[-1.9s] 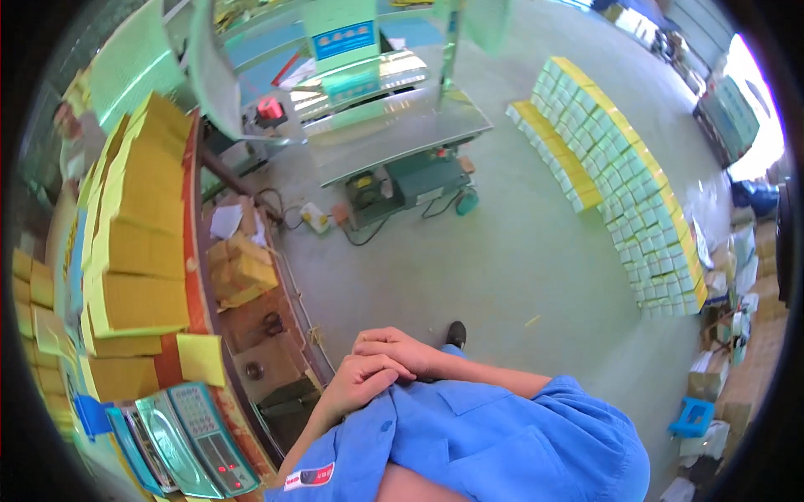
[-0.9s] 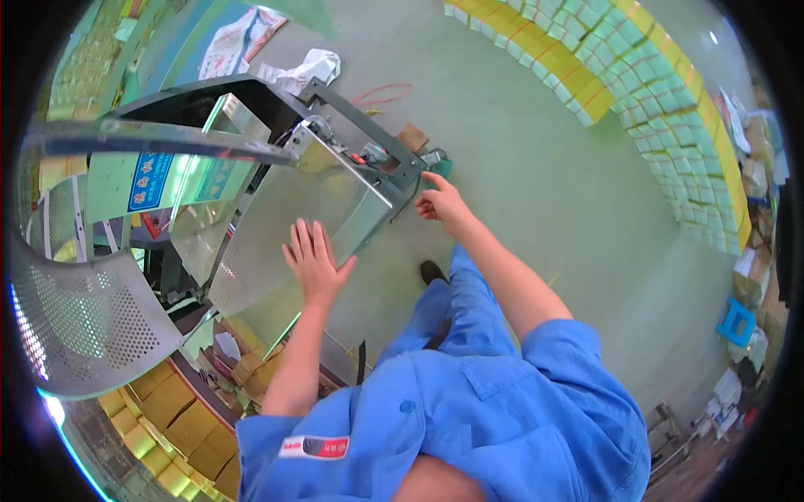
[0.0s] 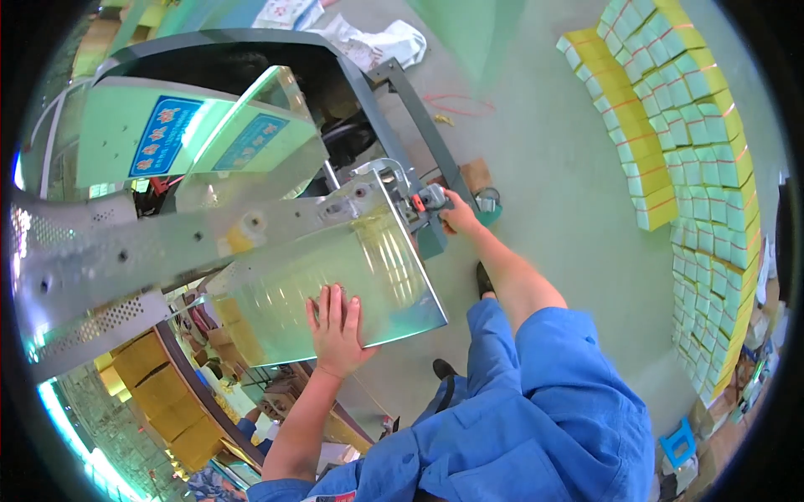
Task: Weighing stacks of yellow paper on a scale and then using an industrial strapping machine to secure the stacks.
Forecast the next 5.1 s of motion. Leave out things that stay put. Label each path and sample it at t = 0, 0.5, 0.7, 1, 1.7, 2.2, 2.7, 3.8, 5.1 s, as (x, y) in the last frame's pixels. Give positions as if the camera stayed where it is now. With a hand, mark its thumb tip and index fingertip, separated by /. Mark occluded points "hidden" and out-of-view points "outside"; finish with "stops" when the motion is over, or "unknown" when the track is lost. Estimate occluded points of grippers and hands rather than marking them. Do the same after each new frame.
left hand: (379, 337)/(353, 298) (414, 340)/(391, 303) (367, 427)/(350, 404) (320, 464)/(316, 460) (295, 500)/(295, 496) outside (277, 495)/(264, 494) (232, 460)/(237, 462) (246, 429)/(227, 425)
right hand: (441, 215)/(443, 191) (503, 307)/(501, 310) (497, 292)/(498, 296) (398, 340)/(405, 337) (243, 448)/(248, 450) (249, 430)/(254, 427) (241, 434)/(243, 433) (244, 449)/(242, 444) (226, 290)/(230, 279)

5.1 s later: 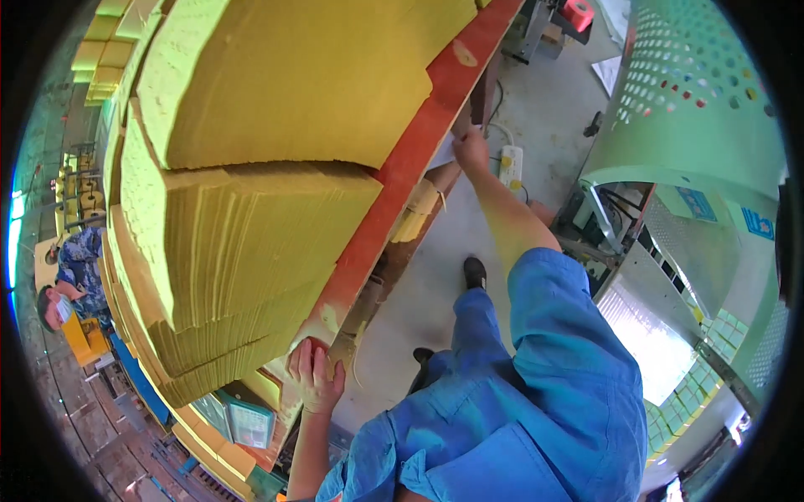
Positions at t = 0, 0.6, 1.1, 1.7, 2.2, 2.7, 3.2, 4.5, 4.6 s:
white paper sheet: (445, 151) (404, 238) (408, 308) (410, 321) (409, 330) (412, 334) (378, 384) (159, 293) (159, 292)
white paper sheet: hidden (436, 153) (446, 149) (449, 145) (446, 153) (446, 163) (451, 300) (400, 352) (399, 353)
left hand: (337, 362)/(319, 348) (418, 274)/(405, 258) (395, 314)/(395, 318) (397, 325)/(399, 325) (397, 337)/(399, 335) (399, 341)/(401, 340) (353, 413)/(344, 405) (147, 320)/(131, 303) (146, 318)/(132, 303)
right hand: (452, 142)/(465, 138) (429, 285)/(425, 273) (440, 150)/(456, 150) (460, 146)/(466, 147) (463, 143)/(469, 140) (463, 142)/(462, 140) (484, 288)/(483, 282) (448, 340)/(446, 334) (447, 340)/(445, 335)

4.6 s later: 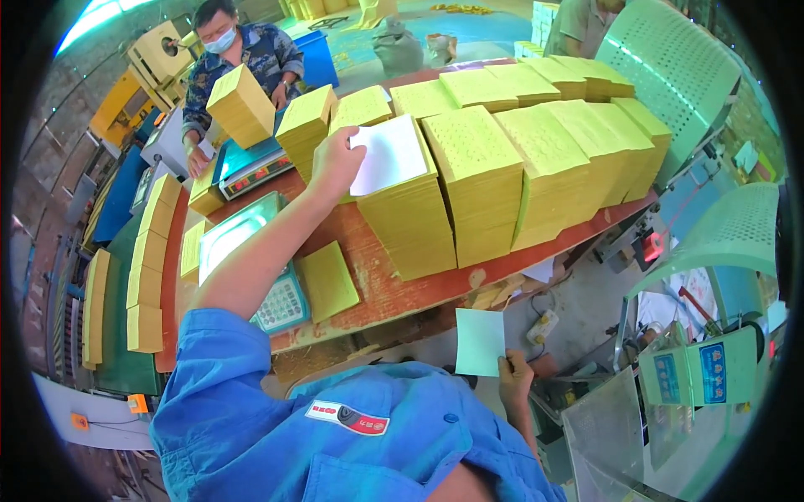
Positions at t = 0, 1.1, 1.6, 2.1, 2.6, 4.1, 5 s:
tall stack of yellow paper: (404, 207) (404, 207) (407, 207) (412, 237) (412, 277) (593, 456) (603, 462)
white paper sheet: (387, 156) (392, 158) (385, 157) (378, 195) (389, 253) hidden hidden
white paper sheet: (480, 341) (486, 341) (500, 346) (474, 313) (458, 328) (610, 496) (629, 499)
left hand: (361, 151)/(354, 132) (407, 118)/(416, 102) (396, 121)/(393, 103) (397, 160)/(397, 152) (403, 213)/(415, 194) (601, 410)/(602, 403) (599, 414)/(598, 412)
right hand: (503, 360)/(503, 356) (505, 360)/(506, 359) (508, 362)/(505, 358) (485, 322)/(471, 309) (457, 331)/(446, 318) (599, 490)/(597, 485) (617, 497)/(613, 489)

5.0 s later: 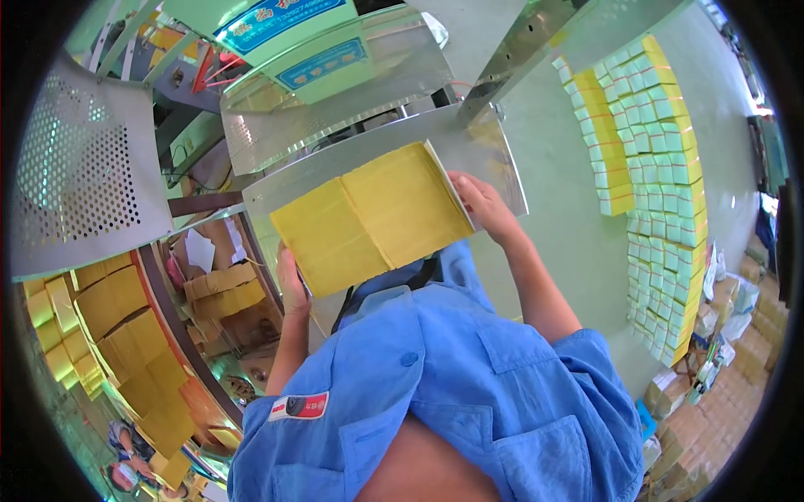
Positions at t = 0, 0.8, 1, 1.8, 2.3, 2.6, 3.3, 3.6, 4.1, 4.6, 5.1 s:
tall stack of yellow paper: (372, 218) (381, 217) (376, 216) (392, 152) (390, 152) (402, 149) (410, 140) (397, 145) (386, 136) (383, 182) (384, 180)
white paper sheet: hidden hidden hidden hidden hidden hidden hidden hidden hidden (299, 215) (297, 197)
white paper sheet: (450, 182) (439, 163) (437, 158) hidden hidden hidden hidden hidden hidden hidden hidden
left hand: (284, 251)/(297, 233) (292, 245)/(304, 231) (304, 234)/(321, 227) (322, 199)/(327, 183) (336, 202)/(331, 186) (347, 201)/(342, 190) (345, 185)/(347, 166) (350, 196)/(360, 186) (327, 190)/(325, 174) (290, 205)/(316, 199) (292, 201)/(314, 195)
right hand: (455, 184)/(444, 181) (455, 179)/(445, 180) (440, 191)/(428, 188) (473, 143)/(469, 128) (473, 139)/(470, 127) (511, 149)/(507, 137) (402, 142)/(389, 91) (416, 151)/(399, 112) (470, 150)/(470, 129) (465, 152)/(459, 157) (471, 158)/(461, 152)

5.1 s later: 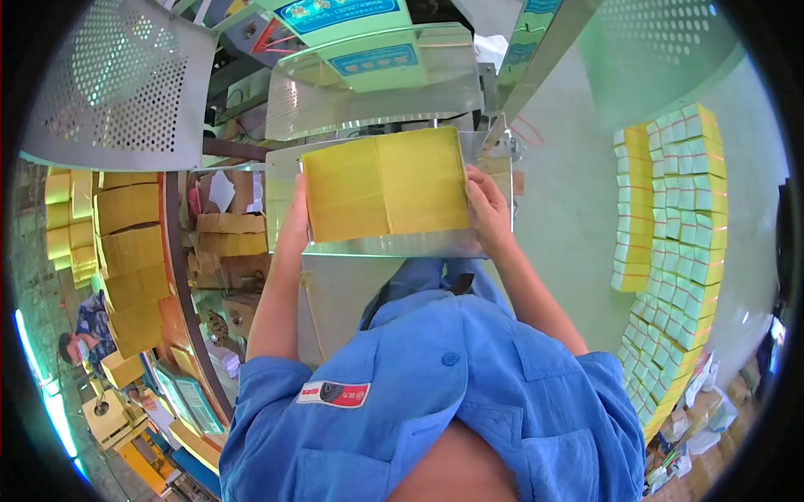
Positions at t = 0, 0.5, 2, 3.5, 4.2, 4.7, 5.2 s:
tall stack of yellow paper: (384, 183) (390, 187) (389, 189) (397, 143) (397, 139) (400, 124) (399, 125)
white paper sheet: (303, 176) hidden (319, 206) hidden hidden (337, 118) hidden
left hand: (297, 177)/(322, 178) (303, 171)/(334, 172) (305, 168)/(331, 173) (326, 129)/(350, 123) (344, 147)/(348, 131) (352, 124)/(359, 114) (354, 125)/(361, 116)
right hand: (468, 186)/(461, 178) (472, 185)/(466, 169) (478, 188)/(471, 174) (475, 148)/(471, 133) (469, 139)/(462, 124) (468, 118)/(466, 106) (463, 122)/(457, 111)

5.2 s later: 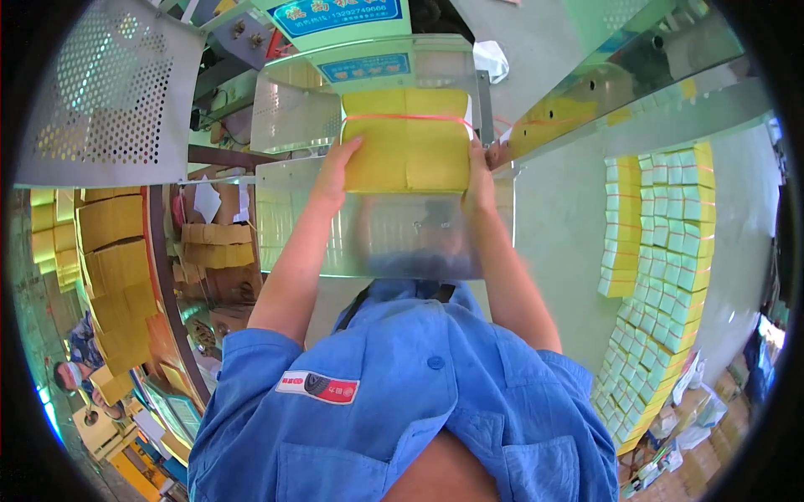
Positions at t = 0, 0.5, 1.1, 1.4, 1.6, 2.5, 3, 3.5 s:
tall stack of yellow paper: (406, 142) (394, 168) (376, 220) (374, 226) (372, 226) (368, 230) (367, 226) (368, 223)
white paper sheet: (470, 115) (461, 139) (444, 189) hidden hidden hidden (433, 198) (431, 196)
red plastic strap: (406, 117) (393, 143) (374, 198) (373, 206) (371, 206) (368, 223) (367, 219) (367, 216)
left hand: (358, 140)/(365, 129) (322, 160)/(346, 153) (307, 208)/(312, 197) (307, 218)/(311, 210) (307, 216)/(308, 212) (307, 232)/(304, 229) (304, 225)/(308, 203) (303, 221)/(311, 204)
right hand: (474, 143)/(466, 129) (468, 167)/(455, 152) (451, 212)/(452, 194) (448, 211)/(447, 203) (445, 212)/(445, 206) (443, 233)/(439, 226) (441, 218)/(439, 213) (436, 217)/(439, 211)

